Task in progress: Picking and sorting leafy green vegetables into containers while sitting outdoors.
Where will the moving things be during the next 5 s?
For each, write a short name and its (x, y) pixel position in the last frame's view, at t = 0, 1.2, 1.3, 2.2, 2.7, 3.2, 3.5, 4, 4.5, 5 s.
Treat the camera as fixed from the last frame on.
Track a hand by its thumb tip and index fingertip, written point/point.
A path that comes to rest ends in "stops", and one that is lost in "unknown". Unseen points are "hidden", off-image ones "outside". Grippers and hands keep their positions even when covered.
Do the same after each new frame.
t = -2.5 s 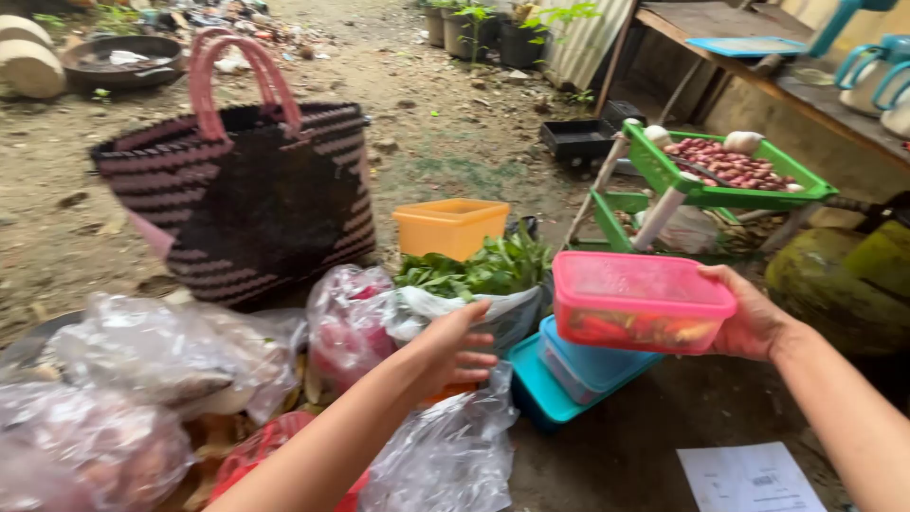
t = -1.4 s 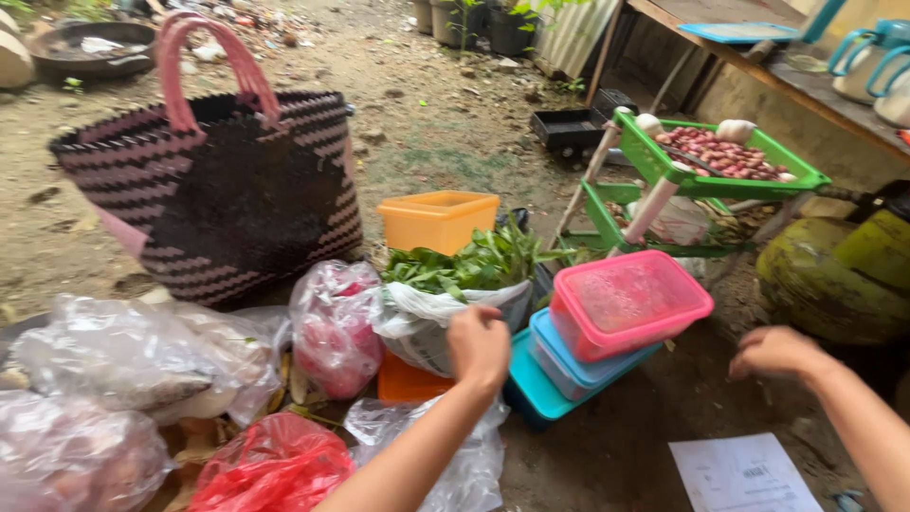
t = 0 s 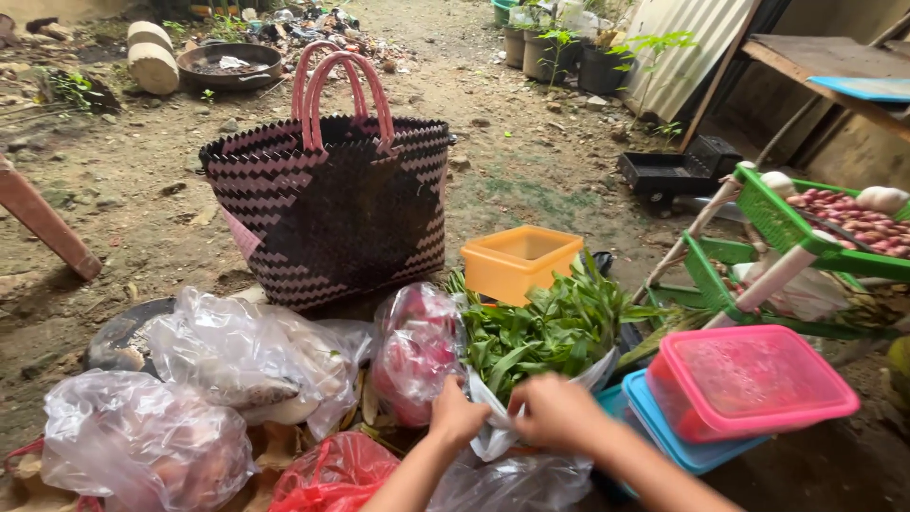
orange plastic container: (520, 262) (515, 357) (518, 379) outside outside (530, 501) stops
white plastic bag: (509, 415) hidden hidden (530, 419) (530, 419) (500, 422) (503, 420) (527, 415) (536, 405) (536, 405)
red plastic bag: (334, 476) (334, 476) (334, 476) outside outside (311, 459) stops
bunch of narrow-leaf water spinach: (519, 338) (519, 338) (519, 338) (519, 338) (519, 338) (519, 338) (519, 338) (521, 349) (508, 357) (493, 346)
left hand: (484, 407)/(459, 378) (397, 304)/(464, 295) (408, 329)/(466, 319) outside outside/(325, 501) (472, 397)/(478, 368) (472, 356)/(460, 348) (494, 306)/(447, 308) (483, 336)/(442, 312) (471, 340)/(441, 327)
right hand: (522, 417)/(517, 411) (608, 348)/(592, 318) (596, 380)/(577, 325) (586, 488)/(557, 479) (595, 500)/(569, 487) (515, 412)/(517, 383) (523, 446)/(529, 427) (506, 440)/(520, 462) (515, 446)/(543, 463) (494, 302)/(503, 291)

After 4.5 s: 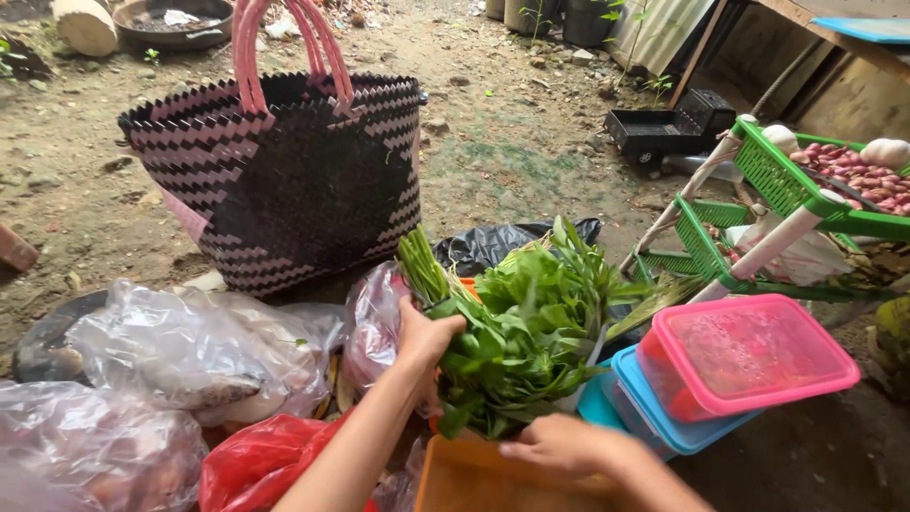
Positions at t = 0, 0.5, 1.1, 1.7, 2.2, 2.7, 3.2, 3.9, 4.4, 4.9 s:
bunch of narrow-leaf water spinach: (491, 348) (473, 336) (459, 316) (474, 281) (581, 465) stops
bunch of broad-leaf spinach with roots: (540, 284) (540, 284) (545, 263) (543, 254) (611, 147) (389, 151) (367, 357) (381, 358) (378, 364) (372, 363)
left hand: (464, 320)/(420, 294) (451, 324)/(419, 310) (448, 319)/(416, 304) (478, 273)/(438, 262) (468, 238)/(449, 259) (258, 249)/(357, 277) (336, 419)/(365, 426) (425, 478)/(392, 442) (419, 433)/(417, 424) (438, 397)/(432, 430)
right hand: (502, 438)/(532, 453) (477, 281)/(487, 268) (475, 256)/(509, 253) (510, 238)/(546, 216) (592, 130)/(635, 57) (436, 262)/(413, 229) (473, 367)/(446, 347) (440, 465)/(432, 456) (440, 397)/(421, 388) (455, 402)/(457, 390)

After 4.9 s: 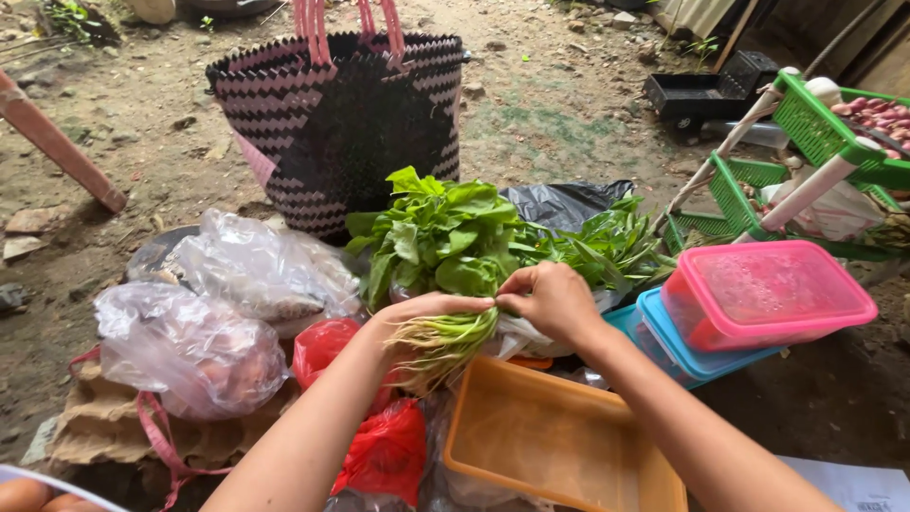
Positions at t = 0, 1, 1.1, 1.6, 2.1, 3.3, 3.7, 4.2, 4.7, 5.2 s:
bunch of broad-leaf spinach with roots: (441, 256) (450, 254) (448, 249) (458, 255) (450, 243) (458, 246) (436, 216) (406, 153) (474, 271) (463, 282)
left hand: (487, 298)/(481, 325) (513, 274)/(517, 291) (511, 269)/(519, 286) (524, 270)/(531, 296) (496, 205)/(507, 219) (515, 231)/(516, 237) (496, 174)/(504, 186) (480, 153)/(483, 162) (480, 340)/(473, 328) (450, 352)/(439, 345)
right hand: (501, 301)/(502, 294) (530, 271)/(531, 277) (540, 267)/(538, 288) (507, 347)/(521, 350) (507, 366)/(560, 296) (527, 262)/(524, 252) (534, 314)/(543, 306) (560, 325)/(567, 296) (571, 324)/(575, 318) (525, 311)/(525, 308)

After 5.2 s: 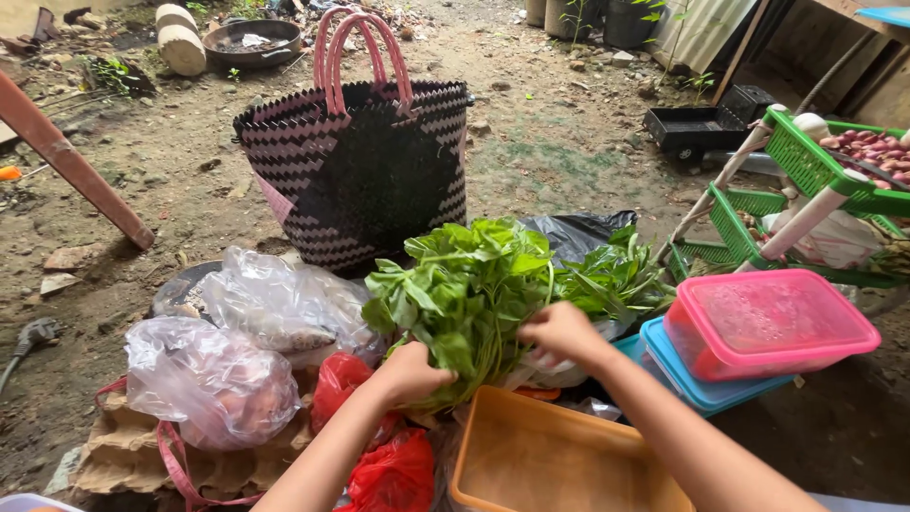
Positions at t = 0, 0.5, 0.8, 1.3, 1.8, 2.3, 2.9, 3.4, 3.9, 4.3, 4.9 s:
single spinach stalk: (540, 302) (518, 324) (556, 310) (539, 292) (486, 366) (524, 333) (524, 311) (515, 334) (517, 345) (492, 348) (521, 342)
small spinach sprig: hidden hidden hidden hidden hidden hidden hidden hidden (559, 308) (597, 291) (538, 492)
left hand: (451, 373)/(441, 367) (499, 278)/(500, 292) (474, 260)/(478, 274) (473, 233)/(489, 252) (503, 338)/(501, 335) (504, 348)/(506, 337) (519, 321)/(514, 311) (535, 311)/(534, 305) (540, 316)/(539, 315) (510, 319)/(514, 315) (520, 335)/(521, 325)
right hand: (523, 333)/(524, 331) (540, 261)/(538, 272) (567, 211)/(559, 227) (555, 227)/(547, 239) (467, 395)/(471, 402) (544, 318)/(541, 311) (546, 300)/(555, 299) (558, 283)/(559, 292) (564, 277)/(563, 283) (602, 269)/(603, 278) (541, 326)/(542, 321)

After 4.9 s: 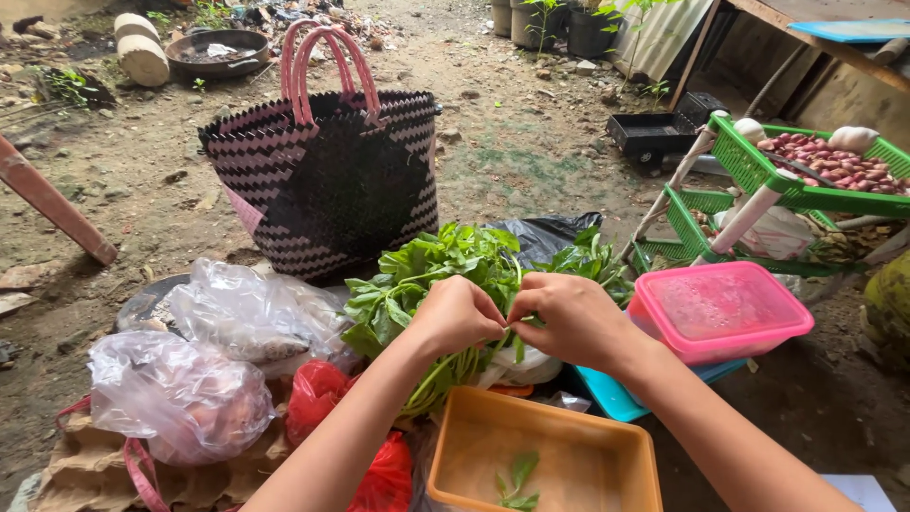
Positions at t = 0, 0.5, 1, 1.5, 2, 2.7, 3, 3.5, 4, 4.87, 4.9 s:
single spinach stalk: (498, 341) (495, 345) (487, 354) (489, 370) (522, 356) (493, 387) (492, 382) (495, 385) hidden hidden hidden
left hand: (497, 335)/(498, 325) (516, 296)/(522, 285) (503, 314)/(511, 305) (496, 312)/(501, 304) (512, 305)/(520, 304) (507, 319)/(513, 318) (506, 313)/(509, 314) (508, 332)/(511, 326) (527, 191)/(510, 189) (525, 221)/(510, 206) (527, 216)/(513, 201)
right hand: (517, 325)/(517, 320) (526, 278)/(529, 287) (576, 237)/(580, 248) (545, 324)/(538, 332) (525, 278)/(528, 275) (527, 309)/(521, 298) (522, 312)/(520, 307) (579, 262)/(570, 261) (613, 282)/(607, 275) (571, 361)/(564, 362) (573, 348)/(566, 350)

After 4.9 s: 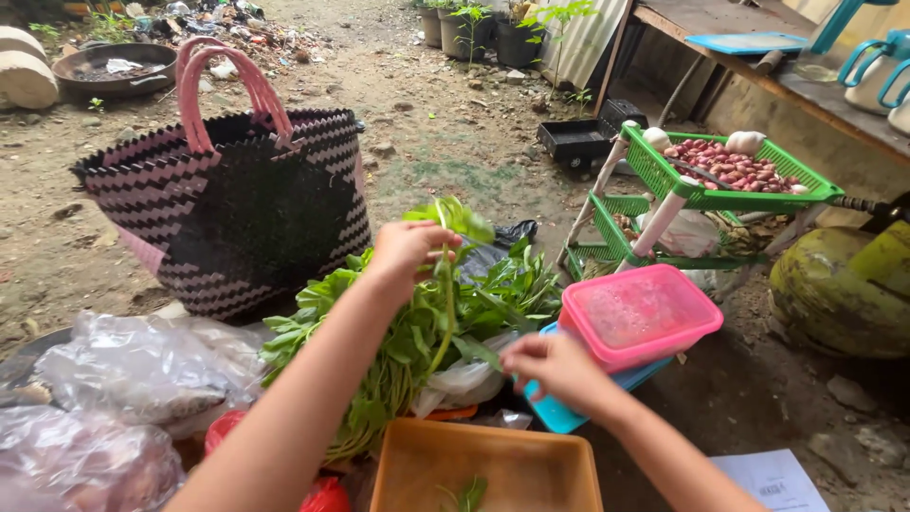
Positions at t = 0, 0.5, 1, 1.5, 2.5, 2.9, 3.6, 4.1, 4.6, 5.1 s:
single spinach stalk: (449, 267) (413, 282) (391, 328) (428, 403) (442, 410) (455, 410) (435, 341) (422, 351) (411, 349) (436, 357)
large-leaved spinach sprig: hidden hidden hidden hidden hidden hidden (470, 405) (494, 315) (456, 487) outside
left hand: (450, 236)/(436, 221) (426, 273)/(443, 269) (405, 312)/(419, 327) (420, 394)/(438, 389) (450, 376)/(457, 359) (454, 376)/(453, 352) (428, 338)/(436, 331) (412, 340)/(420, 338) (393, 339)/(399, 333) (425, 349)/(432, 343)
right hand: (507, 367)/(502, 368) (523, 225)/(490, 248) (436, 302)/(421, 288) (500, 365)/(493, 364) (457, 356)/(468, 362) (456, 346)/(460, 365) (459, 334)/(464, 330) (529, 260)/(515, 258) (470, 419)/(467, 402) (458, 358)/(455, 354)

